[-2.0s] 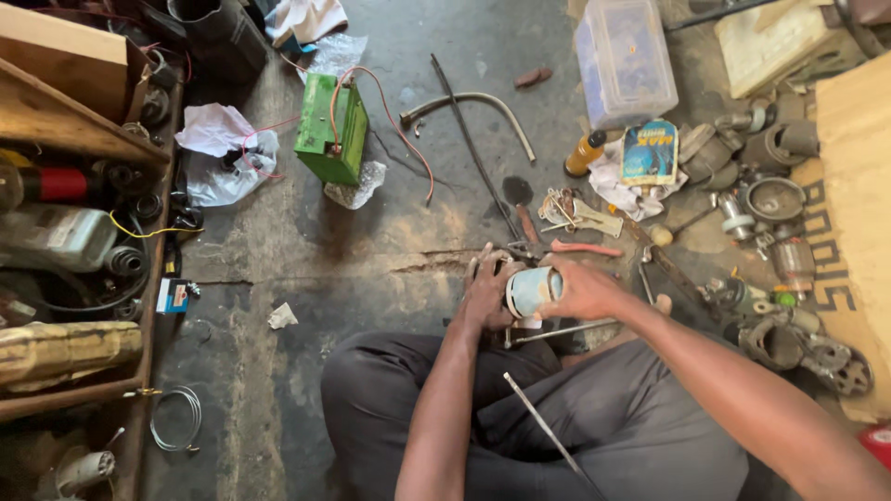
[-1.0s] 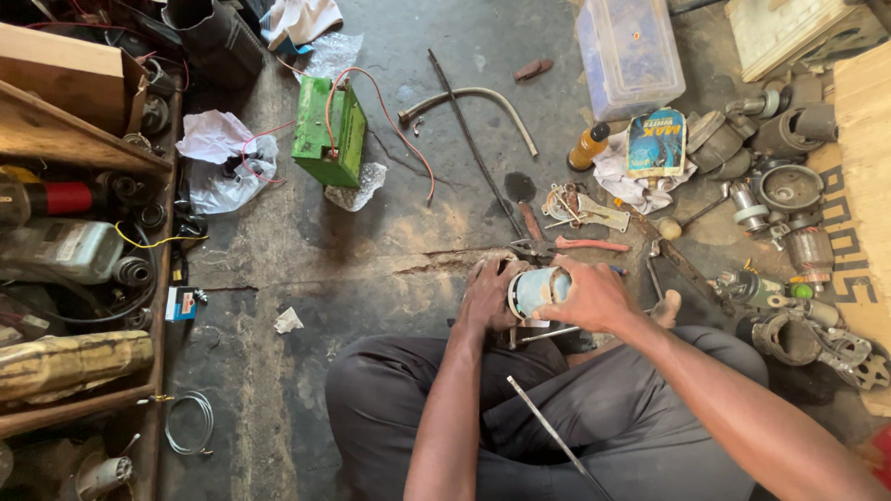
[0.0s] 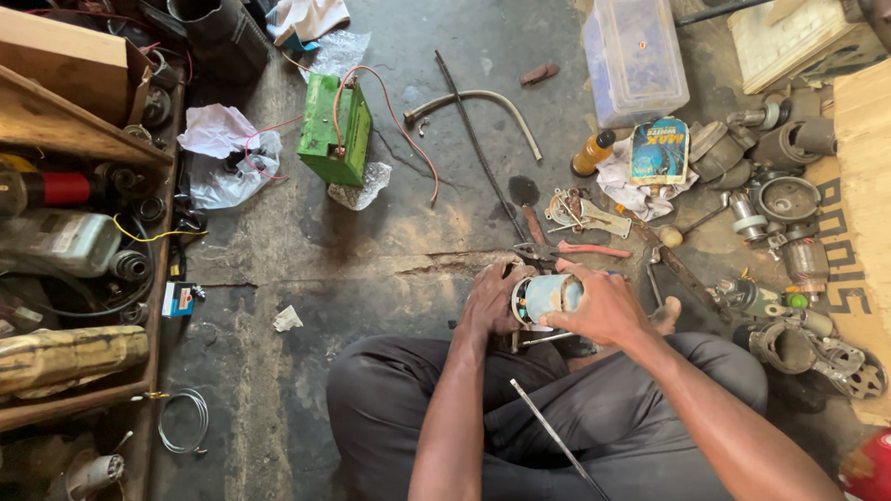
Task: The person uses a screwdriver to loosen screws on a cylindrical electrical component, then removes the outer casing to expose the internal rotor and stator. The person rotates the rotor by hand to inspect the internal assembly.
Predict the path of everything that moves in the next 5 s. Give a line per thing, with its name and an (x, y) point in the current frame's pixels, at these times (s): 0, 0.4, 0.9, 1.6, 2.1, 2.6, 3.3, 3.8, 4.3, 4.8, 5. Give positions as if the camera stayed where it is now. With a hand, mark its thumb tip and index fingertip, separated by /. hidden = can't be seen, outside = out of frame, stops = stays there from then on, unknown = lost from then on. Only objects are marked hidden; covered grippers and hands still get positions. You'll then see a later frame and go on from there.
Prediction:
grey-blue cylindrical metal motor casing: (553, 298) (657, 289) (635, 272) (667, 305) (675, 324) (609, 278) (510, 236) (478, 231) (483, 220) (483, 227) (497, 227)
motor assembly with copper-wound rotor and gearbox: (518, 302) (521, 299) (530, 299) (536, 302) (535, 305) (534, 306) (532, 316) stops
left hand: (527, 314)/(532, 269) (512, 308)/(517, 266) (514, 315)/(528, 267) (515, 322)/(538, 272) (508, 319)/(541, 267) (509, 338)/(537, 268) (480, 297)/(471, 256) (491, 295)/(475, 268) (493, 288)/(475, 266) (482, 274)/(461, 255) (477, 275)/(465, 241)
right hand: (545, 321)/(560, 262) (665, 291)/(661, 270) (663, 286)/(641, 249) (725, 334)/(668, 259) (752, 345)/(659, 282) (627, 300)/(615, 247) (512, 259)/(512, 209) (484, 230)/(466, 192) (482, 245)/(469, 202) (490, 247)/(461, 200) (495, 227)/(492, 206)

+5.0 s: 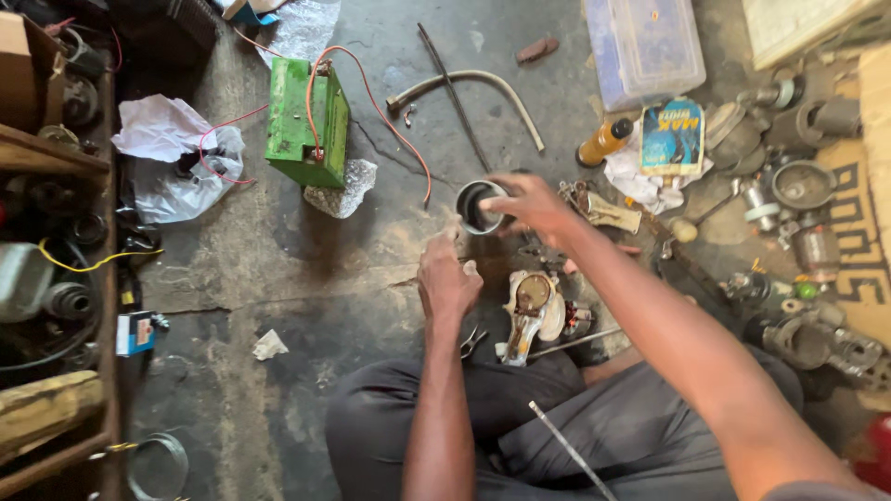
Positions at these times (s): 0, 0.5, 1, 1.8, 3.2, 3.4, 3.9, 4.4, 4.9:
grey-blue cylindrical metal motor casing: (483, 207) (487, 224) (491, 214) (486, 227) (471, 218) (464, 212) (486, 228) stops
motor assembly with copper-wound rotor and gearbox: (536, 308) (536, 308) (536, 308) (536, 308) (536, 308) (536, 308) (536, 308) (545, 304) (544, 292)
left hand: (467, 265)/(451, 228) (481, 254)/(458, 214) (499, 254)/(458, 201) (485, 250)/(458, 205) (481, 263)/(447, 237) (475, 266)/(445, 240) (460, 258)/(417, 224) (542, 310)/(534, 249) (527, 291)/(532, 243)
right hand: (486, 212)/(479, 185) (514, 203)/(494, 189) (528, 192)/(505, 188) (506, 216)/(487, 187) (483, 222)/(476, 183) (476, 223)/(468, 177) (505, 236)/(503, 180) (574, 326)/(572, 289) (566, 309)/(562, 256)

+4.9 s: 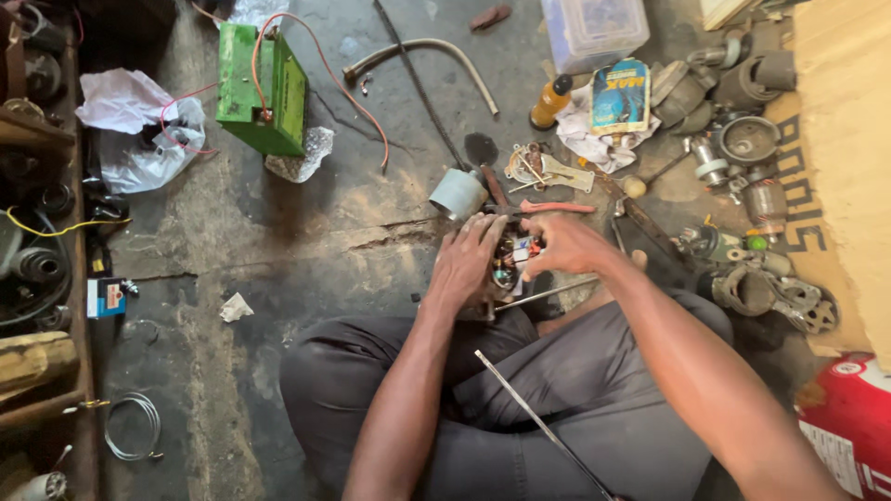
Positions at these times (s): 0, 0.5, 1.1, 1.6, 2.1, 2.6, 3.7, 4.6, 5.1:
motor assembly with copper-wound rotor and gearbox: (510, 262) (512, 255) (505, 242) (502, 247) (501, 247) (514, 259) (515, 263) (526, 275) (527, 277)
left hand: (496, 263)/(496, 214) (517, 295)/(502, 224) (519, 280)/(488, 214) (514, 279)/(489, 214) (523, 281)/(490, 216) (532, 303)/(517, 234) (529, 312)/(525, 240) (535, 314)/(517, 234) (535, 308)/(517, 235)
right hand: (528, 276)/(527, 228) (547, 276)/(522, 225) (536, 272)/(518, 204) (548, 275)/(519, 221) (543, 267)/(526, 205) (541, 247)/(519, 226) (528, 248)/(527, 237) (541, 257)/(539, 251) (545, 259)/(544, 253)

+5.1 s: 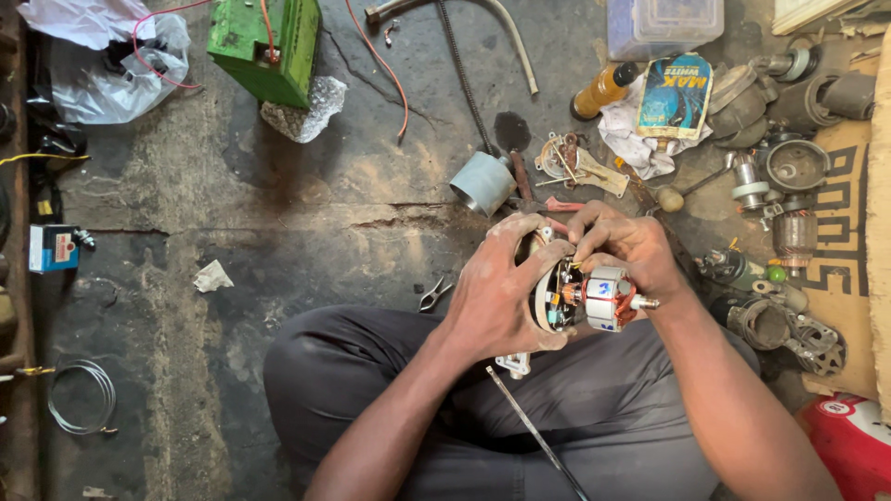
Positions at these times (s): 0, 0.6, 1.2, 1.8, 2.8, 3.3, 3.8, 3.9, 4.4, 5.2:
motor assembly with copper-wound rotor and gearbox: (571, 296) (570, 300) (545, 278) (534, 261) (535, 262) (528, 257) (525, 248) (528, 251) (527, 248) (541, 263)
left hand: (572, 331)/(568, 246) (568, 332)/(569, 252) (563, 323)/(545, 231) (551, 292)/(511, 214) (556, 299)/(516, 216) (558, 308)/(517, 214) (514, 245)/(532, 239) (514, 237)/(539, 250) (532, 261)/(531, 244) (553, 307)/(528, 224)
right hand: (584, 269)/(581, 260) (581, 274)/(580, 265) (618, 272)/(614, 263) (559, 288)/(552, 264) (571, 291)/(557, 260) (569, 279)/(562, 251) (560, 263)/(559, 242) (557, 263)/(558, 242) (569, 260)/(566, 233) (580, 271)/(577, 221)

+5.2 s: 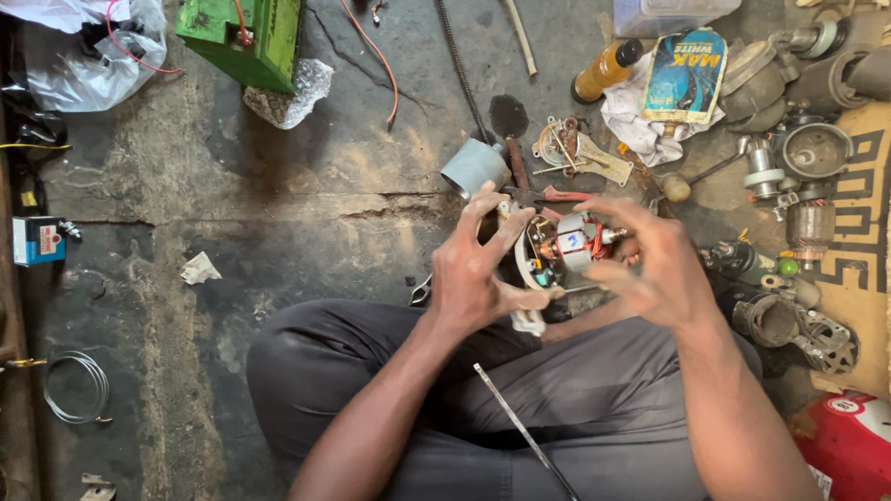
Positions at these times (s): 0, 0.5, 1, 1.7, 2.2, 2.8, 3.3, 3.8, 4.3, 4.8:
motor assembly with copper-wound rotor and gearbox: (544, 252) (548, 231) (525, 242) (526, 246) (526, 244) (519, 240) (508, 230) (499, 219) (506, 222) (509, 225)
left hand: (556, 298)/(530, 210) (472, 198)/(474, 152) (439, 188)/(485, 183) (445, 193)/(482, 191) (443, 190)/(478, 189) (443, 189)/(477, 187) (433, 174)/(467, 176) (421, 161)/(460, 159) (430, 161)/(464, 161) (434, 163)/(469, 162)
right hand: (585, 261)/(584, 206) (616, 219)/(597, 202) (587, 264)/(575, 197) (592, 270)/(576, 197) (598, 232)/(568, 205) (605, 264)/(580, 187) (593, 209)/(556, 191) (572, 262)/(569, 175) (582, 250)/(569, 192) (573, 265)/(572, 204)

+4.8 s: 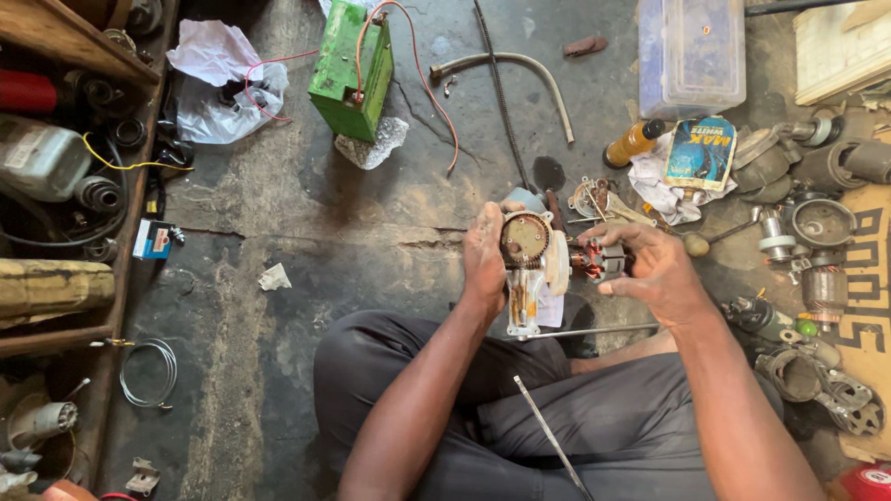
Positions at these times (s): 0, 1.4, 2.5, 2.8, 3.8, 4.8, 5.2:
left hand: (491, 206)/(518, 208) (469, 203)/(506, 206) (482, 202)/(511, 204) (485, 204)/(510, 207) (487, 204)/(513, 207) (482, 202)/(506, 204) (473, 199)/(504, 204)
right hand: (604, 292)/(602, 243) (618, 265)/(597, 236) (616, 282)/(605, 235) (608, 265)/(589, 236) (616, 266)/(590, 236) (618, 254)/(588, 240) (616, 249)/(588, 237)

